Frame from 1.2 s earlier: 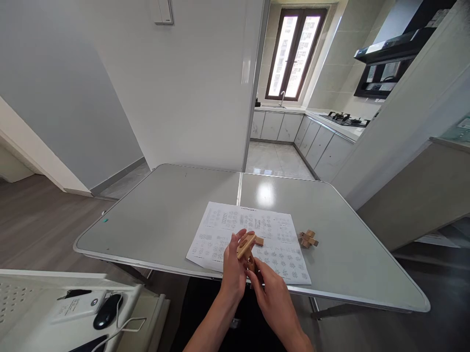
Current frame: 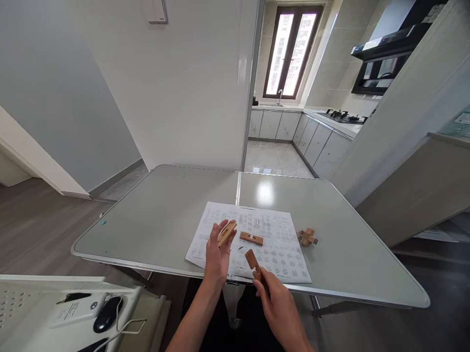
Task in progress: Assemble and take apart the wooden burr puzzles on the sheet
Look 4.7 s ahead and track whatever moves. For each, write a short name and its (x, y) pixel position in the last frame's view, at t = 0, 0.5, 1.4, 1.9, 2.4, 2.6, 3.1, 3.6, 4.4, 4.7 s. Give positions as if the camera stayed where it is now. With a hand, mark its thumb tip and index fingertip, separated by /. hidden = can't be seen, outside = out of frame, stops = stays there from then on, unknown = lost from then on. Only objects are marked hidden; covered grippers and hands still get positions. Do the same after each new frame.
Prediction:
flat wooden piece with oval slot: (226, 233) (234, 244) (244, 238) (249, 235) (222, 218) (214, 220) (208, 220) stops
flat notched wooden piece: (254, 265) (261, 229) (255, 231) (259, 230) (230, 213) (221, 215) (218, 212) stops
flat notched wooden piece: (251, 239) (251, 239) (253, 238) (257, 237) (227, 216) (219, 218) (214, 216) stops
light wooden block burr puzzle: (308, 238) (308, 238) (308, 238) (308, 238) (308, 238) (308, 238) (308, 238) (301, 235) (250, 244) (252, 246)
left hand: (219, 224)/(230, 223) (249, 248)/(238, 230) (257, 252)/(246, 227) (262, 241)/(259, 225) (236, 218)/(230, 208) (226, 215)/(220, 208) (233, 238)/(234, 227) (230, 245)/(233, 234) (259, 259)/(255, 236) (260, 259)/(255, 239)
right hand: (258, 278)/(253, 269) (268, 239)/(266, 238) (263, 240)/(259, 229) (269, 236)/(262, 228) (271, 236)/(265, 231) (270, 236)/(265, 234) (286, 238)/(288, 227) (296, 234)/(296, 232) (258, 243)/(257, 246) (260, 244)/(259, 249)

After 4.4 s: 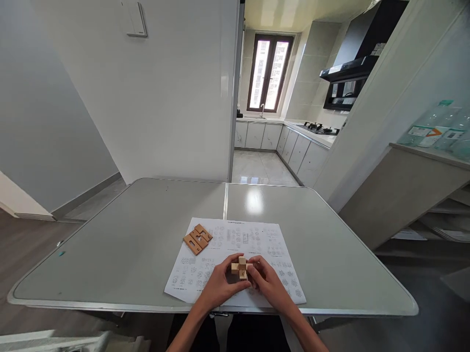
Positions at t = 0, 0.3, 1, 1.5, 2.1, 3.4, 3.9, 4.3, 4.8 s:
left hand: (251, 285)/(246, 256) (252, 285)/(246, 260) (254, 284)/(248, 266) (253, 286)/(246, 259) (244, 274)/(241, 251) (246, 278)/(244, 253) (245, 280)/(243, 252) (247, 279)/(244, 256) (240, 269)/(238, 250)
right hand: (250, 266)/(248, 268) (251, 267)/(250, 272) (253, 267)/(252, 273) (253, 266)/(253, 272) (248, 270)/(245, 262) (247, 272)/(247, 285) (250, 269)/(247, 282) (248, 273)/(243, 278) (245, 274)/(244, 278)

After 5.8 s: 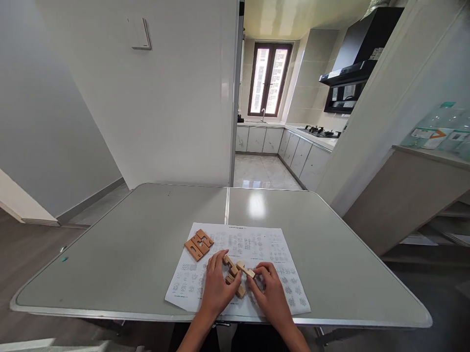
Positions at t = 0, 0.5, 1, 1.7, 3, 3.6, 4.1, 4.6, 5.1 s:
light wooden block burr puzzle: (237, 274) (235, 271) (238, 266) (234, 248) (217, 251) stops
left hand: (236, 273)/(230, 252) (234, 281)/(227, 251) (241, 277)/(242, 250) (234, 261)/(242, 257) (212, 271)/(211, 274) stops

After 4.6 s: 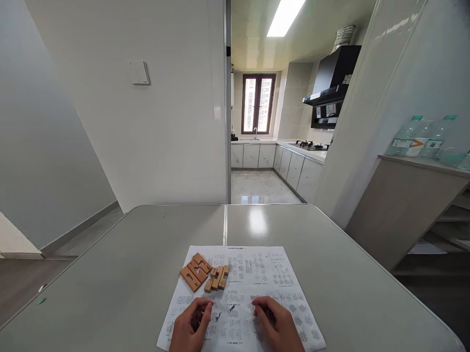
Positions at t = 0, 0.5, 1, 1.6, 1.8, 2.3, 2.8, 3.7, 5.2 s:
left hand: (212, 305)/(212, 310) (212, 306)/(212, 312) (212, 306)/(213, 312) (212, 306)/(212, 311) (212, 307)/(212, 311) (214, 305)/(213, 310) (215, 305)/(214, 310) (213, 305)/(213, 311) (205, 269)/(194, 257)

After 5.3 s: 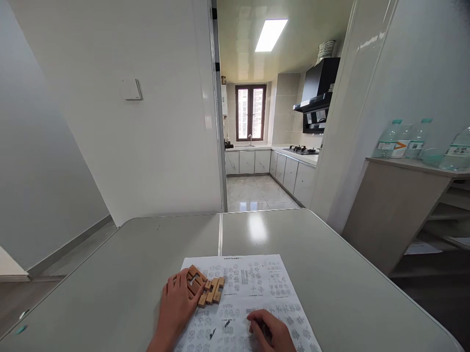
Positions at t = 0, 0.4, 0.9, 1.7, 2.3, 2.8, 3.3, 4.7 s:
flat wooden piece with oval slot: (190, 287) (190, 288) (184, 285) (242, 306) hidden hidden (233, 308) (232, 319)
flat notched wooden piece: (197, 274) (195, 274) (193, 273) (251, 289) (256, 294) stops
flat notched wooden piece: (194, 281) (193, 281) (189, 279) (247, 300) (253, 307) (250, 305) (244, 303) (244, 303)
light wooden block burr puzzle: (212, 290) (212, 290) (212, 290) (212, 290) (212, 290) (212, 290) (201, 285) (201, 287)
left hand: (200, 284)/(190, 271) (201, 283)/(188, 275) (197, 279)/(184, 271) (253, 305)/(244, 277) (259, 313)/(256, 288) (257, 314)/(254, 287) (236, 294)/(234, 280) (242, 330)/(237, 296)
right hand: (254, 320)/(248, 324) (254, 319)/(248, 325) (253, 320)/(248, 324) (255, 317)/(252, 328) (266, 309)/(264, 313) (264, 311)/(261, 315) (262, 310)/(259, 316) (262, 314)/(259, 318)

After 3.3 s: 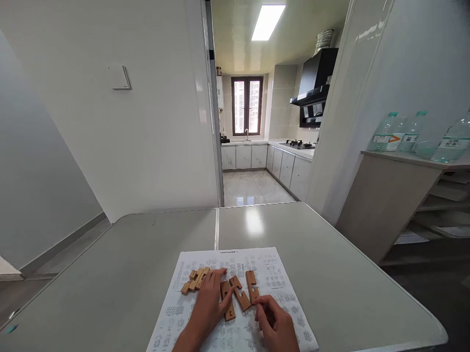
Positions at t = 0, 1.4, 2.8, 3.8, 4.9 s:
flat wooden piece with oval slot: (228, 301) (229, 311) (222, 296) (224, 296) (228, 293)
flat notched wooden piece: (253, 286) (253, 288) (254, 296) (251, 305) (246, 307)
left hand: (232, 287)/(230, 273) (237, 322)/(232, 290) (222, 304)/(222, 286) (223, 302)/(222, 298) (225, 304)/(230, 294)
right hand: (257, 302)/(254, 308) (257, 306)/(254, 310) (259, 306)/(259, 297) (254, 307)/(255, 314) (251, 314)/(247, 315)

